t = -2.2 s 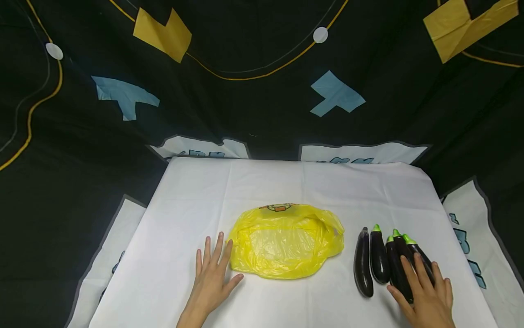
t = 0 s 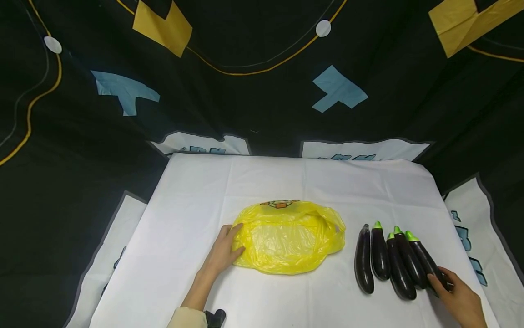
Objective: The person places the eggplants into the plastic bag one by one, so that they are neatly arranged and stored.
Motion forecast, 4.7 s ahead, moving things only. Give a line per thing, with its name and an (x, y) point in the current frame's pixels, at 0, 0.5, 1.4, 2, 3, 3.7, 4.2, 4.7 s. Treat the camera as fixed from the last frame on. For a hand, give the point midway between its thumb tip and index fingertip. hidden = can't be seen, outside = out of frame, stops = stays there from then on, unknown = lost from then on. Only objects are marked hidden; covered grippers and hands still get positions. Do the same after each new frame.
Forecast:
dark purple eggplant with green stem: (428, 264) (431, 263) (429, 259) (417, 246) (396, 243) (382, 243) (359, 239) (331, 238)
right hand: (426, 269) (431, 271) (431, 266) (416, 254) (396, 250) (378, 250) (355, 246) (326, 245)

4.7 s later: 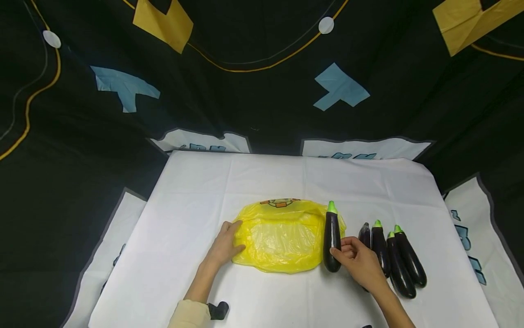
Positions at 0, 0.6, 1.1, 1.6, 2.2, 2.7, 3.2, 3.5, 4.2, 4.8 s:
dark purple eggplant with green stem: (332, 237) (303, 237) (287, 236) (272, 238) (262, 242) (255, 242) stops
right hand: (327, 244) (298, 244) (284, 244) (269, 246) (259, 248) (252, 248) (251, 249) (251, 248) stops

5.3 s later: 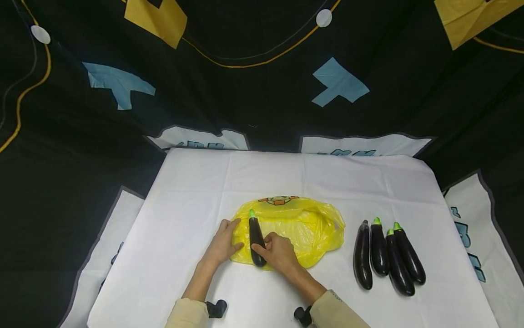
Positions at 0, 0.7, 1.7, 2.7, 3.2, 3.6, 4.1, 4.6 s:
right hand: (253, 243) (271, 232) (400, 231) (407, 251) (405, 252) stops

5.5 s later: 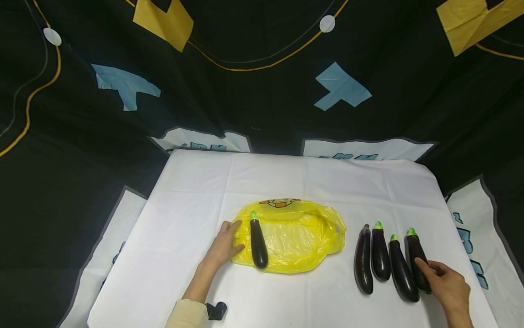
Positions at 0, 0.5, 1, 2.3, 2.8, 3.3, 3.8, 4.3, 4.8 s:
dark purple eggplant with green stem: (418, 261) (423, 261) (425, 260) (428, 261) (422, 260) (417, 256) (409, 255) (407, 255) (405, 253)
right hand: (416, 260) (421, 261) (423, 262) (425, 261) (421, 260) (415, 255) (407, 253) stops

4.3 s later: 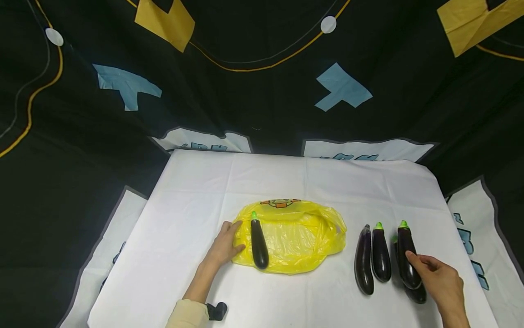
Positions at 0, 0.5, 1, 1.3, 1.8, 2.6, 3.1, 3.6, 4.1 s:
dark purple eggplant with green stem: (408, 255) (405, 254) (401, 250) (399, 247) (382, 241) (353, 237) (339, 236) (321, 237) (311, 238)
right hand: (406, 254) (404, 252) (400, 249) (398, 246) (378, 240) (349, 235) (335, 235) (316, 237) (306, 238)

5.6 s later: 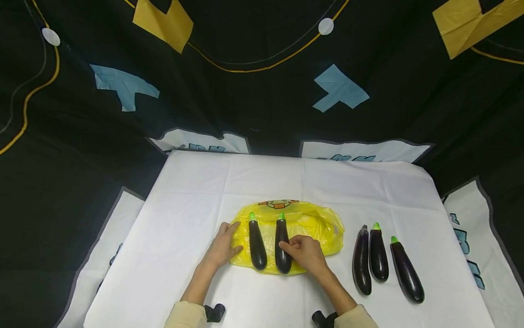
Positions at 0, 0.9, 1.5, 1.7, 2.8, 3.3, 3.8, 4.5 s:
dark purple eggplant with green stem: (282, 243) (271, 244) (265, 245) stops
right hand: (278, 244) (266, 244) (261, 246) (261, 246) (259, 244) (261, 242) (263, 240) (278, 237)

